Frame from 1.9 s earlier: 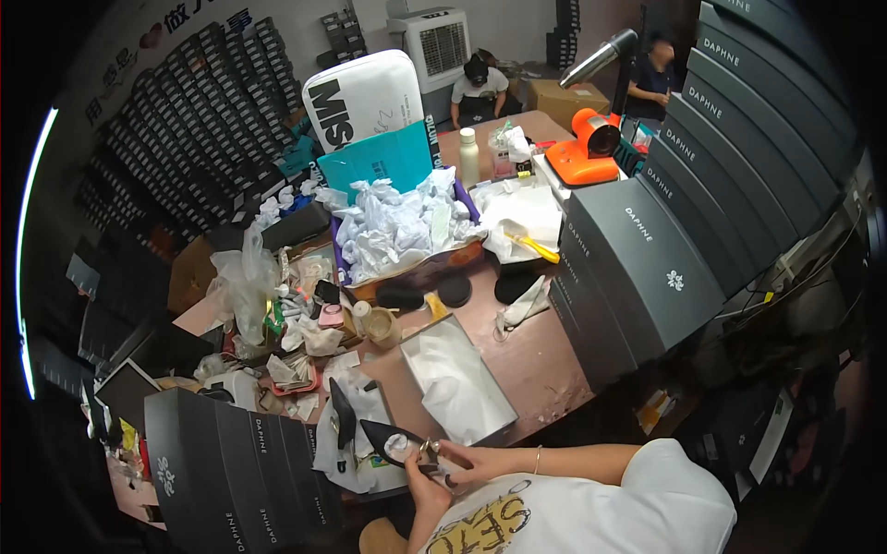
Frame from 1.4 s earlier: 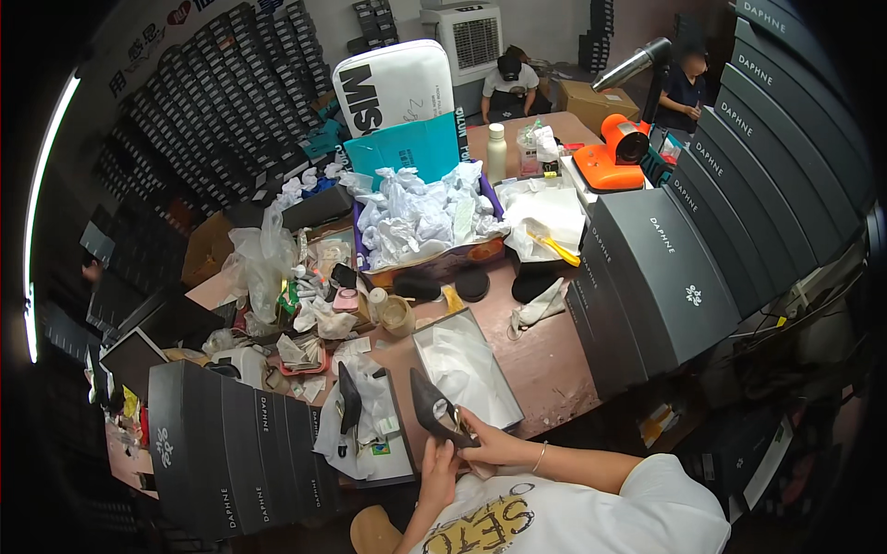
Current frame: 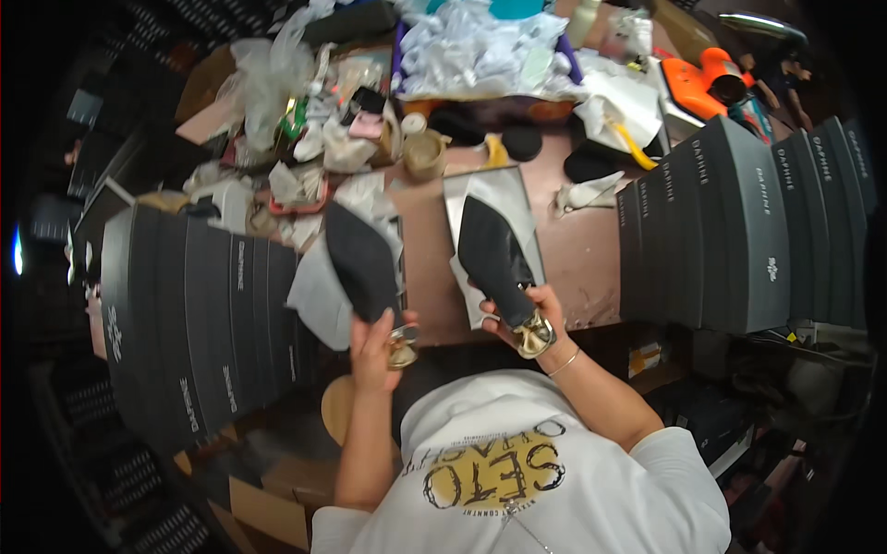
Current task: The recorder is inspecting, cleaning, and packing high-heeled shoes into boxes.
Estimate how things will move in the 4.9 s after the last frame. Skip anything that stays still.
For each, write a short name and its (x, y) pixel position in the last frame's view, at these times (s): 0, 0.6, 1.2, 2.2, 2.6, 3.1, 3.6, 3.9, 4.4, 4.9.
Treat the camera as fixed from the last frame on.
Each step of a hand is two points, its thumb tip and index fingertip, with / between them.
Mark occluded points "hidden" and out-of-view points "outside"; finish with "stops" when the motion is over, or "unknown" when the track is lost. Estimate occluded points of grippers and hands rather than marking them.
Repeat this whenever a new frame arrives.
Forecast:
black high-heeled shoe: (498, 266) (507, 268) (499, 245) (499, 245) (499, 245) (499, 245) (499, 245) (499, 245) (499, 245) (468, 256)
black high-heeled shoe: (366, 274) (438, 287) (416, 276) (429, 254) (430, 272) (460, 271) (464, 299) (462, 307) (354, 250) (354, 250)
black sponge pad: (588, 165) (588, 165) (583, 171) (577, 114) (570, 183) (554, 265) (487, 326) (480, 312) (562, 291) (580, 278)
left hand: (383, 310)/(381, 294) (419, 317)/(463, 317) (417, 312)/(433, 307) (417, 273)/(455, 274) (412, 290)/(451, 291) (432, 297)/(478, 306) (449, 331)/(478, 332) (478, 355)/(484, 354) (490, 290)/(468, 257) (458, 303)/(460, 277)
right hand: (531, 286)/(488, 286) (538, 289)/(490, 282) (594, 183)/(589, 171) (579, 113)/(592, 98) (580, 178)/(582, 158) (553, 271)/(558, 233) (478, 333)/(470, 321) (469, 320)/(462, 308) (561, 282)/(559, 273) (581, 267)/(582, 246)

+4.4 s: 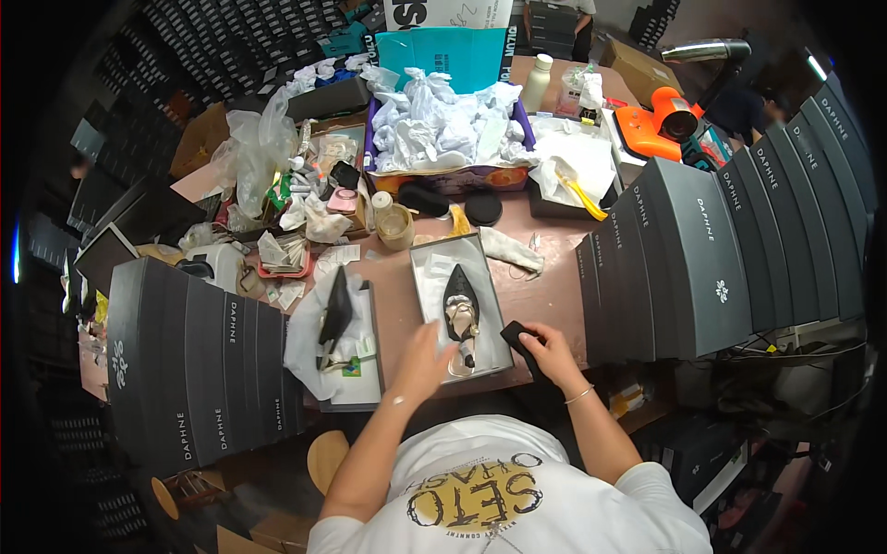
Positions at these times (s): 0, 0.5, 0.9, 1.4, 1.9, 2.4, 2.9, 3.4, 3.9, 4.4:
black high-heeled shoe: (460, 312) (430, 319) (449, 371) (409, 344) (357, 328) (352, 336) (366, 333) (369, 314) (387, 312) (391, 323)
black sponge pad: (523, 346) (535, 334) (446, 311) (477, 335) (435, 410) (381, 394) (445, 378) (421, 411) (407, 384) (529, 287)
left hand: (454, 349)/(433, 320) (423, 361)/(426, 338) (438, 444)/(454, 417) (388, 361)/(414, 357) (351, 351)/(382, 350) (345, 369)/(384, 359) (351, 359)/(377, 338) (356, 355)/(377, 321) (372, 354)/(398, 319) (416, 370)/(400, 348)
right hand: (521, 338)/(520, 330) (535, 323)/(536, 303) (451, 311)/(451, 302) (491, 327)/(488, 307) (448, 414)/(431, 396) (402, 404)/(381, 388) (458, 386)/(446, 360) (446, 416)/(424, 402) (423, 407)/(404, 384) (449, 370)/(449, 314)

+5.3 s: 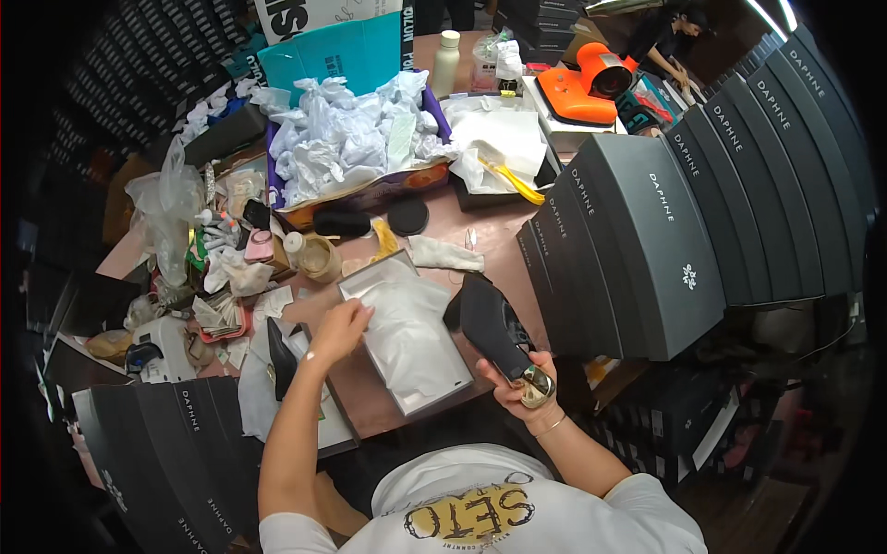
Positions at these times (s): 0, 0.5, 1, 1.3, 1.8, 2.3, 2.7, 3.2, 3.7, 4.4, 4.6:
black high-heeled shoe: (499, 337) (466, 375) (458, 358) (469, 349) (531, 306) stops
black high-heeled shoe: (283, 363) (283, 363) (283, 363) (283, 363) (283, 363) (278, 376) (426, 392) (413, 394) (338, 414) (365, 413) (371, 412)
white shoe dust bag: (410, 332) (345, 295) (443, 344) (473, 357) (532, 309) stops
white shoe dust bag: (261, 388) (261, 388) (261, 388) (261, 388) (261, 388) (261, 388) (261, 388) (280, 392) (295, 398) (288, 379) (285, 385)
left hand: (368, 312)/(361, 326) (336, 363)/(333, 330) (437, 437)/(448, 424) (495, 470)/(509, 459) (319, 394)/(287, 376) (291, 405)/(279, 391) (297, 388)/(298, 388) (280, 350)/(267, 355) (326, 446)/(319, 449) (297, 399)/(287, 381) (304, 398)/(296, 379)
right hand: (536, 351)/(490, 343) (538, 412)/(472, 384) (472, 363)/(457, 350) (466, 359)/(448, 352) (514, 333)/(519, 324) (380, 405)/(373, 361) (461, 417)/(438, 397) (460, 431)/(430, 414) (351, 408)/(348, 410) (393, 392)/(376, 414) (396, 394)/(382, 416)

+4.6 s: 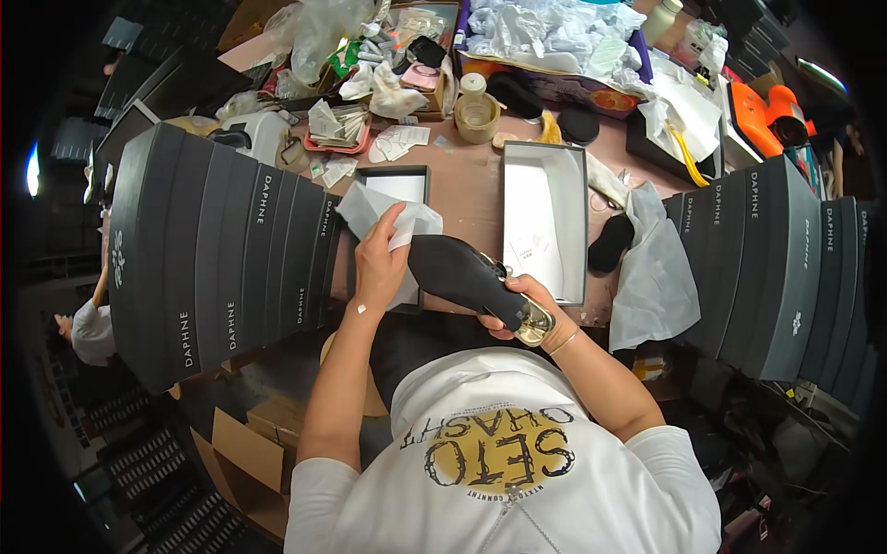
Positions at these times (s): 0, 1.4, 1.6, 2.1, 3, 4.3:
black high-heeled shoe: (651, 270) (651, 270) (651, 270) (651, 270) (651, 270) (675, 248)
black high-heeled shoe: (474, 283) (494, 268) (506, 245) (493, 255) (546, 218) (489, 260)
white shoe dust bag: (651, 273) (651, 273) (651, 273) (651, 273) (651, 273) (676, 248)
white shoe dust bag: (387, 219) (449, 223) (498, 236) (495, 253) (537, 221) (489, 260)
gray shoebox base with white interior: (545, 222) (545, 222) (545, 222) (545, 222) (545, 222) (491, 255)
left hand: (404, 238)/(408, 215) (463, 284)/(464, 260) (515, 338)/(552, 313) (416, 315)/(404, 270) (502, 295)/(490, 264) (534, 243)/(536, 226)
right hand: (508, 277)/(481, 293) (526, 270)/(497, 273) (510, 242)/(494, 220) (448, 285)/(444, 252) (526, 256)/(540, 227) (710, 244)/(731, 222)

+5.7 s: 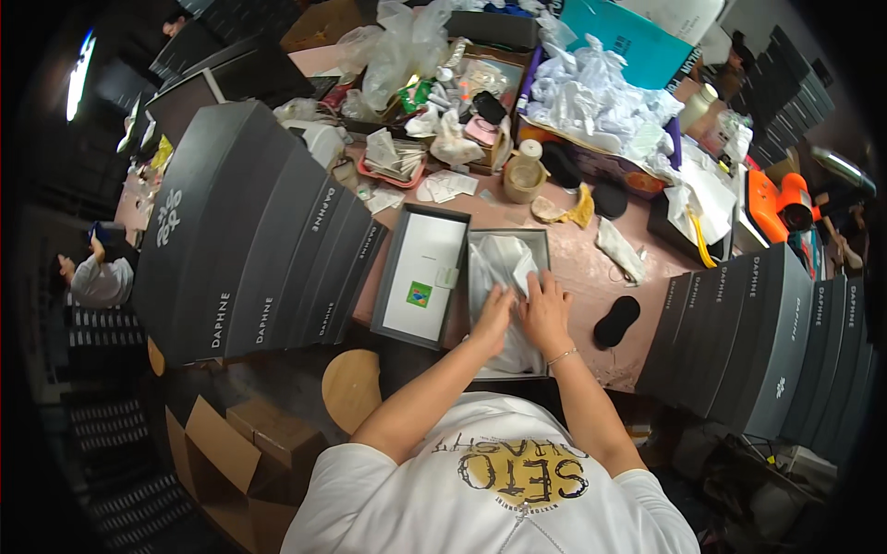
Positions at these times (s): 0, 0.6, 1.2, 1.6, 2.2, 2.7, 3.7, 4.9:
white shoe dust bag: (504, 284) (520, 305) stops
gray shoebox base with white interior: (509, 303) (509, 303) (500, 312) (795, 349) (827, 343) (804, 355) (807, 363) (806, 354)
gray DAPHNE shoebox lid: (421, 276) (471, 269) (503, 301) (819, 343) (838, 341) (819, 358) (827, 360) (819, 349)
left hand: (504, 287)/(504, 286) (460, 352)/(464, 331) (468, 310)/(472, 306) (687, 419)/(731, 347) (441, 243)/(433, 229) (517, 220)/(520, 214) (763, 394)/(753, 395) (758, 238)/(758, 253)
right hand: (518, 308)/(528, 275) (563, 327)/(584, 288) (526, 308)/(537, 295) (832, 411)/(840, 377) (688, 516)/(722, 444) (807, 439)/(816, 434) (780, 420)/(798, 400) (814, 427)/(830, 413)

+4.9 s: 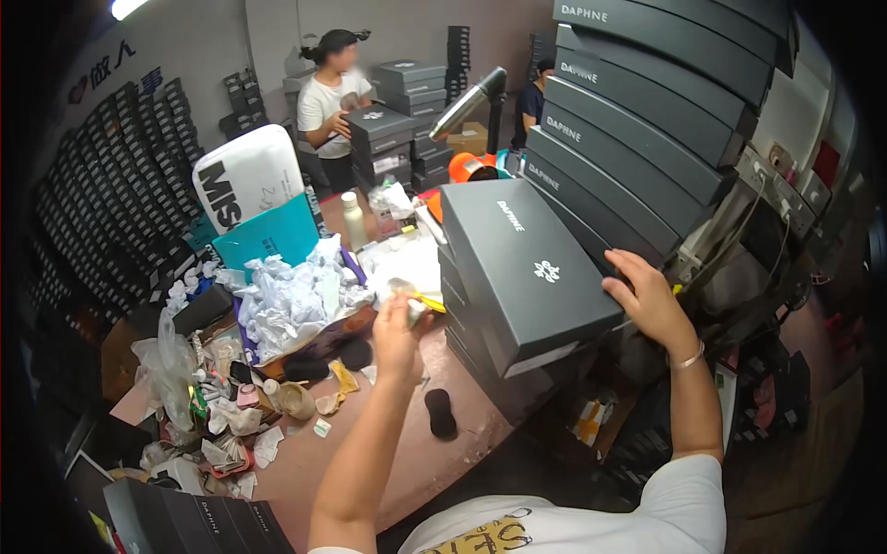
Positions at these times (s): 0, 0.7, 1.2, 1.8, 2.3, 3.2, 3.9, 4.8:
gray shoebox base with white interior: (524, 284) (523, 275) (528, 276) (373, 443) (352, 488) (351, 490) (534, 249) (534, 249)
gray DAPHNE shoebox lid: (529, 263) (530, 254) (533, 256) (360, 435) (345, 411) (343, 482) (531, 244) (531, 244)
closed gray shoebox with flower logo: (136, 524) (136, 524) (136, 524) (136, 524) (136, 524) (136, 524) (136, 524) (329, 498)
left hand: (398, 293)/(412, 297) (528, 384)/(525, 378) (452, 293)/(468, 290) (347, 495)/(345, 488) (326, 493)/(345, 488) (334, 513)/(344, 507) (406, 500)/(396, 464) (365, 523)/(363, 518)
right hand: (608, 288)/(617, 250) (538, 362)/(517, 352) (589, 270)/(599, 241) (424, 468)/(425, 430) (389, 426)/(379, 412) (383, 505)/(378, 469) (482, 518)/(439, 490) (382, 491)/(379, 464)

